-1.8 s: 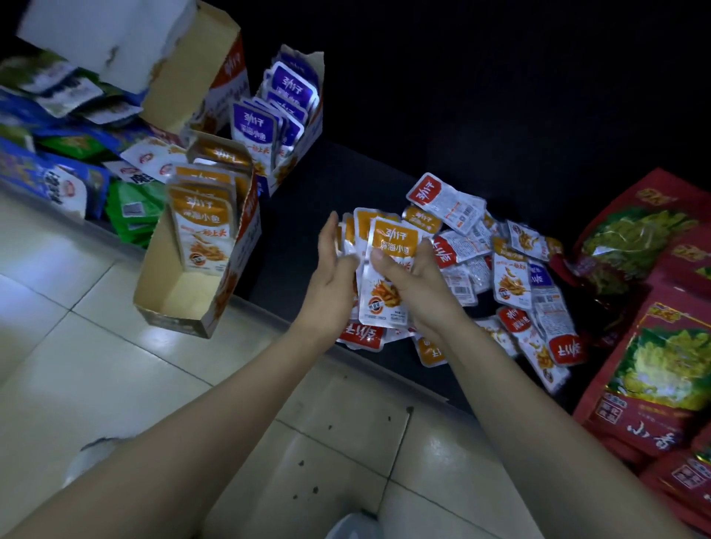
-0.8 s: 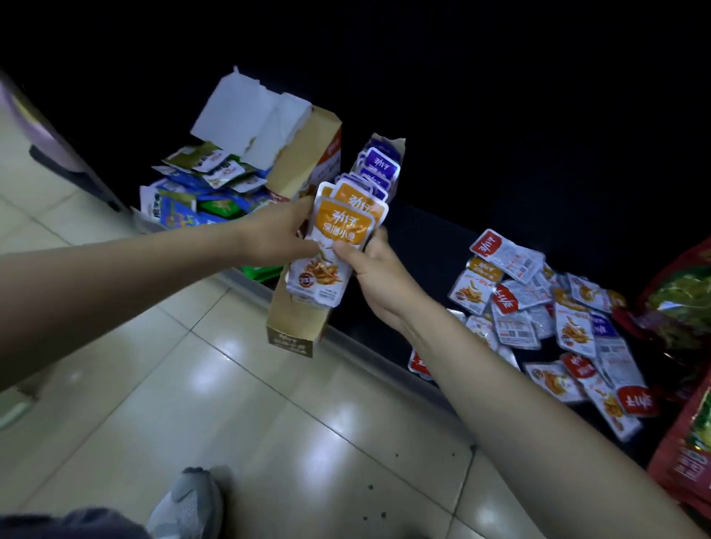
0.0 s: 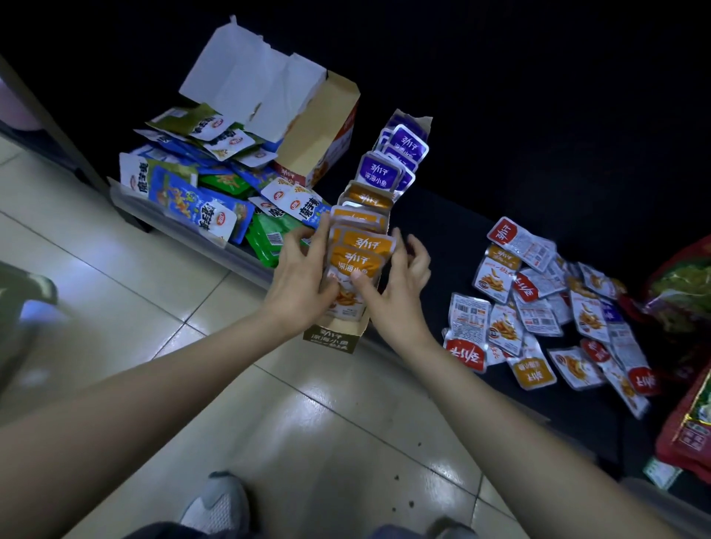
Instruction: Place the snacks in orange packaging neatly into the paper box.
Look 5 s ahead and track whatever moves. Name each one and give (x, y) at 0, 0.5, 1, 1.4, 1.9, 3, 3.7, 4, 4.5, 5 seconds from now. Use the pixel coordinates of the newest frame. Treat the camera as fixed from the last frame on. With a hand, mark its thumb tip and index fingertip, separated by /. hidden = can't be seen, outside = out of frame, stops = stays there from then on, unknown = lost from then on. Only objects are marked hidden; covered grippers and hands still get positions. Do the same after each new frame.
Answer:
bunch of orange snack packets: hidden hidden hidden hidden (498, 272) (518, 286) (495, 283) (498, 285) (512, 294) (528, 305)
left hand: (340, 273)/(321, 208) (340, 288)/(308, 225) (434, 232)/(450, 213) (478, 307)/(479, 290) (489, 292)/(469, 256) (511, 301)/(521, 251) (494, 278)/(505, 257) (496, 279)/(508, 261) (506, 282)/(522, 271) (535, 301)/(538, 265)
right hand: (352, 271)/(391, 228) (348, 274)/(383, 231) (441, 256)/(433, 243) (493, 348)/(495, 315) (511, 328)/(506, 306) (594, 300)/(619, 285) (549, 297)/(553, 283) (546, 304)/(571, 287) (594, 302)/(603, 295) (576, 372)/(578, 344)

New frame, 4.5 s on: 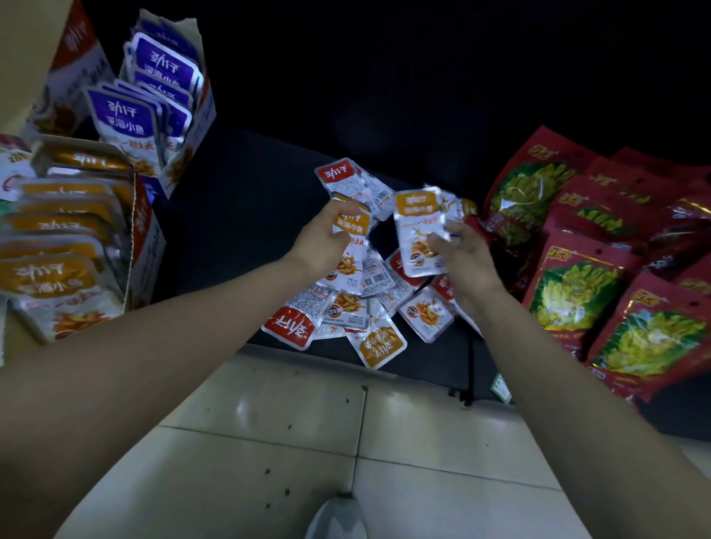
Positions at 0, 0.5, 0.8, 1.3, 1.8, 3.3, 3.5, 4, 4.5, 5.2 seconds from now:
bunch of orange snack packets: (349, 244) (360, 258) (357, 274) (344, 263) (329, 263) (310, 240) (312, 241) (290, 218) outside (41, 305)
left hand: (339, 232)/(355, 214) (365, 250)/(361, 206) (366, 256)/(375, 228) (349, 249)/(357, 220) (335, 246)/(342, 219) (315, 228)/(317, 203) (312, 227)/(318, 199) (288, 215)/(238, 131) (23, 272)/outside (65, 329)/outside
right hand: (430, 235)/(439, 225) (426, 312)/(427, 281) (412, 327)/(423, 275) (391, 300)/(380, 282) (399, 323)/(416, 282) (404, 234)/(416, 231) (415, 219)/(416, 217) (287, 230)/(301, 216) (31, 286)/(57, 236) (82, 329)/(138, 229)

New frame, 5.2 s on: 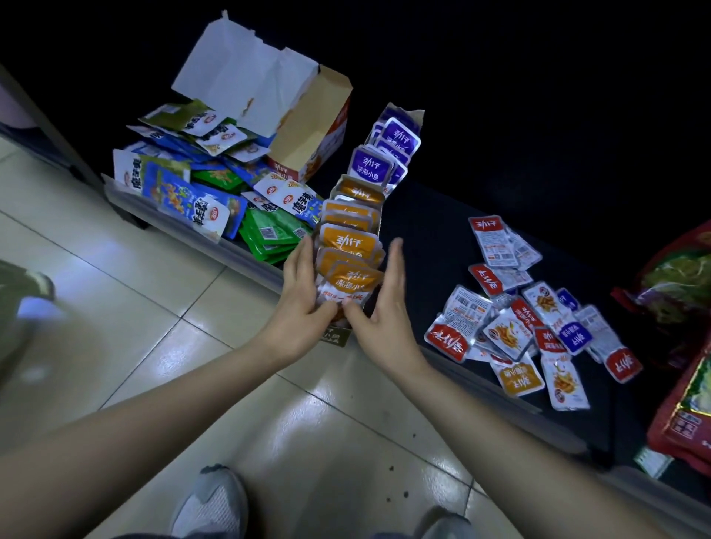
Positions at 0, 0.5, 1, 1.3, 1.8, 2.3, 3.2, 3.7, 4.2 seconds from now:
bunch of orange snack packets: (347, 276) (335, 280) (339, 278) (338, 279) (340, 285) (370, 278) stops
orange snack packet: (517, 373) (517, 373) (517, 373) (517, 373) (517, 373) (517, 373) (517, 373) (520, 366) (614, 326)
red snack packet: (458, 323) (458, 323) (458, 323) (458, 323) (458, 323) (458, 323) (478, 286) (474, 274) (470, 269)
left hand: (342, 295)/(306, 231) (333, 297)/(314, 235) (344, 297)/(313, 228) (340, 305)/(311, 232) (339, 307)/(304, 236) (491, 283)/(493, 272) (491, 350)/(509, 294) (467, 344)/(465, 301) (446, 295)/(448, 287)
right hand: (342, 299)/(390, 241) (345, 276)/(350, 238) (345, 284)/(369, 227) (342, 288)/(363, 232) (336, 302)/(378, 235) (496, 300)/(494, 277) (514, 341)/(529, 304) (500, 365)/(534, 340) (614, 326)/(616, 324)

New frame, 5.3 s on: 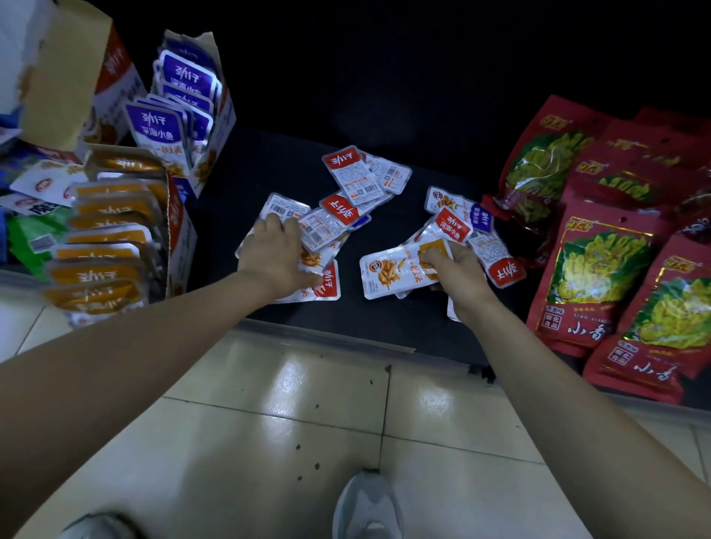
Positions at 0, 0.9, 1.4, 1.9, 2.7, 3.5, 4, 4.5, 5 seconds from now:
orange snack packet: (404, 268) (369, 290) (345, 301) (339, 277) (338, 244) (341, 222) (182, 154) (164, 124) (105, 128)
left hand: (318, 278)/(290, 226) (297, 254)/(285, 250) (345, 270)/(341, 284) (348, 268)/(339, 254) (342, 236)/(331, 228) (324, 202)/(322, 207) (56, 255)/(66, 173) (84, 308)/(103, 179) (100, 299)/(97, 194)
right hand: (423, 253)/(420, 258) (382, 268)/(380, 268) (357, 273)/(362, 264) (434, 295)/(432, 292) (437, 254)/(458, 229) (338, 222)/(328, 218) (200, 162)/(202, 154) (192, 136)/(200, 129) (141, 142)/(146, 123)

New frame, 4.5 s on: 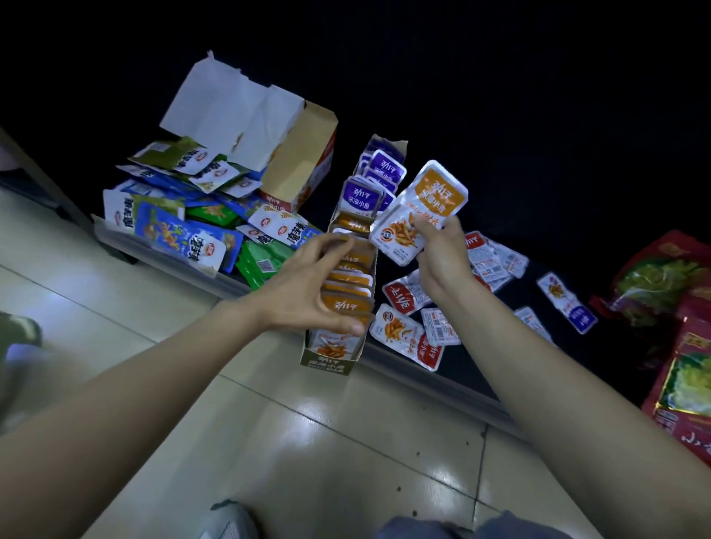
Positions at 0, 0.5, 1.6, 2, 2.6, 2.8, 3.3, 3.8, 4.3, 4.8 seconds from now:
paper box for orange snack packets: (342, 295) (342, 295) (342, 295) (342, 295) (342, 295) (344, 295) (413, 260) (411, 218) (410, 213) (411, 208)
bunch of orange snack packets: (339, 320) (339, 320) (339, 320) (339, 320) (339, 320) (341, 320) (422, 279) (405, 226) (399, 233) (399, 228)
orange snack packet: (419, 212) (385, 209) (352, 236) (347, 234) (349, 236) hidden hidden hidden hidden hidden
left hand: (364, 327)/(355, 236) (351, 321)/(345, 245) (350, 321)/(343, 243) (352, 323)/(345, 242) (313, 261)/(314, 245) (320, 265)/(342, 287) (381, 240)/(390, 241) (376, 253)/(365, 225) (379, 255)/(375, 225) (344, 245)/(343, 232)
right hand: (415, 217)/(418, 213) (382, 216)/(386, 204) (366, 242)/(365, 246) (367, 236)/(360, 226) (361, 295)/(354, 303) (358, 291)/(351, 311) (427, 271)/(428, 283) (429, 220)/(421, 238) (422, 225)/(416, 224) (424, 195)/(417, 188)

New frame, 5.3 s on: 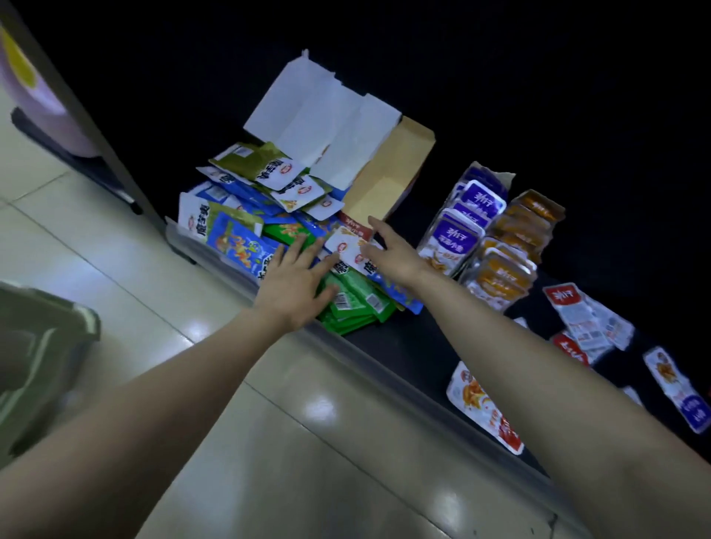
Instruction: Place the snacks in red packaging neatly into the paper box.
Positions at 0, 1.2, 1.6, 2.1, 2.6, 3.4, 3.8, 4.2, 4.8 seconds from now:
empty red paper box: (389, 178) (440, 284) (443, 345) (455, 346) (460, 339) stops
bunch of red snack packets: (600, 449) (600, 449) (600, 449) (600, 449) (600, 449) (592, 448) (593, 444) (606, 446) (603, 413)
left hand: (339, 281)/(338, 247) (436, 301)/(422, 256) (430, 376)/(433, 308) (425, 367)/(438, 333) (494, 329)/(498, 300) (570, 437)/(553, 390) (578, 417)/(568, 399) (593, 409)/(590, 403) (594, 401)/(598, 402)
right hand: (362, 243)/(370, 216) (474, 366)/(475, 352) (477, 429)/(471, 422) (471, 434)/(467, 430) (533, 385)/(517, 372) (582, 471)/(592, 427) (591, 456)/(604, 413) (596, 447)/(598, 414) (604, 409)/(585, 395)

